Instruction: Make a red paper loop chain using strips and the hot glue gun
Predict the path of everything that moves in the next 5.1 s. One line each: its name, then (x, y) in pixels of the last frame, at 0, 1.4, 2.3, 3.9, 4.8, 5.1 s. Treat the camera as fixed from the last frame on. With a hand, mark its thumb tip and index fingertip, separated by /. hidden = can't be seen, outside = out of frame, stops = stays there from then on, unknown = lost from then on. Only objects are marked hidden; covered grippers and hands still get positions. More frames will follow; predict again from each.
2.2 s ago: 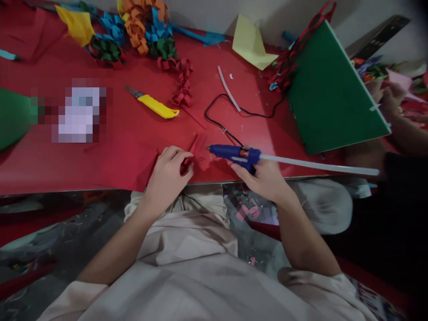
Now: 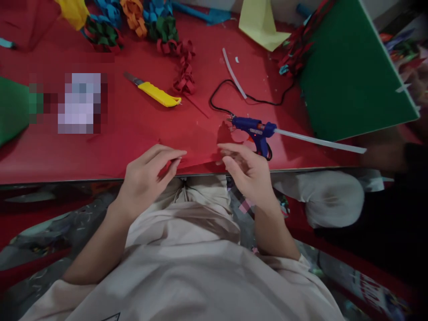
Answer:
folded red paper strip: (199, 160) (192, 157) (193, 165) (187, 152) (203, 103) (203, 103)
red paper sheet: hidden hidden hidden hidden (155, 134) (57, 126)
red paper sheet: hidden hidden hidden hidden (165, 132) (171, 106)
left hand: (177, 160)/(187, 153) (177, 156)/(182, 155) (176, 175)/(182, 159) (171, 153)/(171, 149) (146, 146)/(148, 144) (127, 131)/(128, 118)
right hand: (224, 158)/(219, 147) (209, 155)/(202, 154) (214, 167)/(209, 154) (197, 152)/(197, 147) (181, 131)/(168, 128) (193, 117)/(193, 108)

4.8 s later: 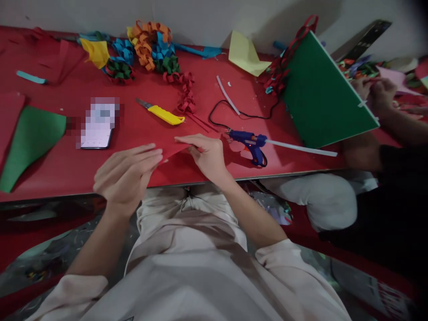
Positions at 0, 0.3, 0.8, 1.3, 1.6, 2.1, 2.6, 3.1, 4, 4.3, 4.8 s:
red paper sheet: (167, 150) (102, 147) (188, 150) (191, 162) (190, 161) (189, 160) (188, 166) (191, 159) (192, 151) (192, 150) (190, 146)
red paper sheet: (175, 147) (178, 126) hidden hidden hidden (195, 135) stops
left hand: (162, 159)/(163, 158) (151, 149)/(148, 138) (181, 135)/(173, 126) (185, 149)/(181, 140) (180, 146)/(181, 144) (183, 150)/(181, 145) (186, 154)/(186, 154) (186, 171)/(187, 162) (190, 150)/(176, 135) (188, 150)/(179, 138) (192, 151)/(181, 147)
right hand: (188, 146)/(177, 144) (197, 134)/(196, 126) (202, 135)/(204, 137) (203, 145)/(199, 143) (206, 150)/(199, 143) (197, 152)/(196, 144) (192, 154)/(189, 156) (201, 146)/(198, 147) (198, 153)/(198, 140) (199, 151)/(198, 143) (193, 153)/(197, 145)

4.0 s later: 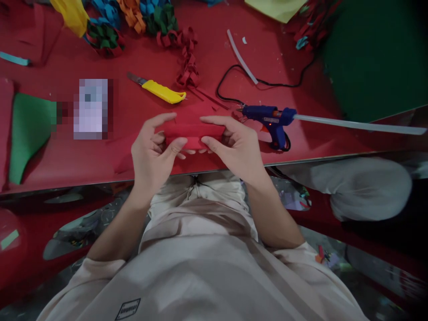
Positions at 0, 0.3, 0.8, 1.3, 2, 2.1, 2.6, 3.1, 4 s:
red paper sheet: (193, 136) (193, 135) (190, 130) (191, 136) (189, 142) (191, 145) (188, 147) (188, 149) (186, 154)
left hand: (189, 135)/(172, 116) (188, 135)/(177, 120) (192, 136)/(180, 131) (189, 137)/(183, 130) (188, 139)/(184, 135) (191, 144)/(186, 138) (180, 137)/(186, 142) (183, 141)/(185, 140) (175, 146)/(181, 143)
right hand: (200, 138)/(200, 120) (201, 135)/(200, 125) (194, 138)/(199, 128) (199, 131)/(197, 134) (194, 144)/(193, 135) (193, 144)/(194, 142) (193, 138)/(192, 147) (194, 148)/(189, 141) (200, 146)/(189, 142)

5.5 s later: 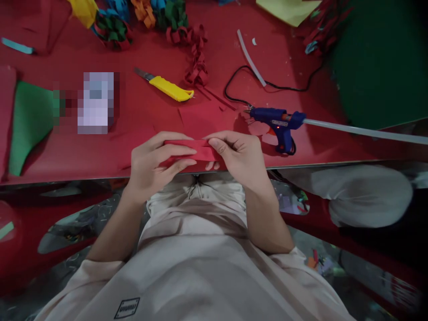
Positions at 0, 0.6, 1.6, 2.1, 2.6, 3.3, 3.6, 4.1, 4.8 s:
red paper sheet: (195, 150) (194, 145) (195, 145) (199, 143) (198, 144) (200, 141) (202, 144) (201, 147) (199, 148)
left hand: (195, 164)/(195, 151) (191, 146)/(188, 129) (191, 149)/(191, 138) (193, 153)/(191, 148) (193, 144)/(189, 131) (193, 139)/(190, 133) (198, 142)/(193, 135) (197, 145)/(198, 142) (197, 147)/(202, 144)
right hand: (207, 138)/(202, 144) (201, 149)/(198, 136) (205, 148)/(199, 137) (206, 147)/(201, 134) (209, 144)/(200, 137) (212, 136)/(206, 134) (204, 141)/(202, 140) (209, 145)/(200, 143) (212, 148)/(202, 143)

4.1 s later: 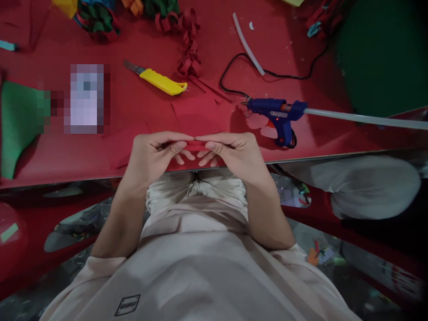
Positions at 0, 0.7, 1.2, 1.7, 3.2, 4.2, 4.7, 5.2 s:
blue hot glue gun: (280, 111) (280, 111) (280, 111) (280, 111) (280, 111) (280, 111) (274, 109) (287, 137)
red paper sheet: (195, 144) (194, 145) (199, 146) (195, 152) (205, 158) (195, 130) (208, 128) (227, 127)
left hand: (191, 142)/(193, 139) (191, 144)/(197, 140) (196, 147)/(197, 145) (186, 152)/(194, 145) (187, 170)/(193, 154) (183, 135)/(187, 132) (196, 136)/(204, 132) (211, 135)/(218, 128)
right hand: (204, 141)/(195, 139) (207, 145)/(197, 139) (204, 146)/(200, 141) (208, 148)/(203, 154) (225, 150)/(218, 136) (264, 132)/(275, 130) (266, 122)/(267, 123) (275, 149)/(274, 153)

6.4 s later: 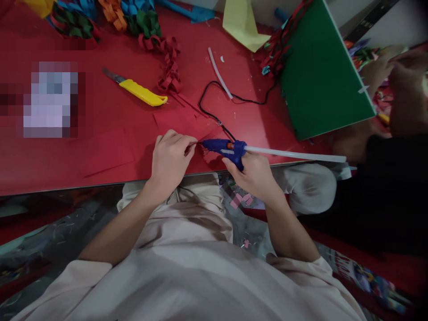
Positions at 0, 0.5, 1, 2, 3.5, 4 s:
blue hot glue gun: (228, 149) (243, 139) (261, 133) (257, 135) stops
red paper sheet: (203, 139) (203, 139) (204, 137) (203, 155) (204, 157) (202, 159)
left hand: (192, 145)/(196, 144) (192, 146)/(196, 145) (191, 146)/(195, 144) (176, 165)/(192, 153) (190, 154)/(191, 155) (193, 155)/(192, 158)
right hand: (224, 158)/(228, 156) (237, 149)/(241, 153) (252, 141)/(252, 149) (258, 166)/(248, 159) (220, 159)/(218, 155) (206, 161)/(205, 160)

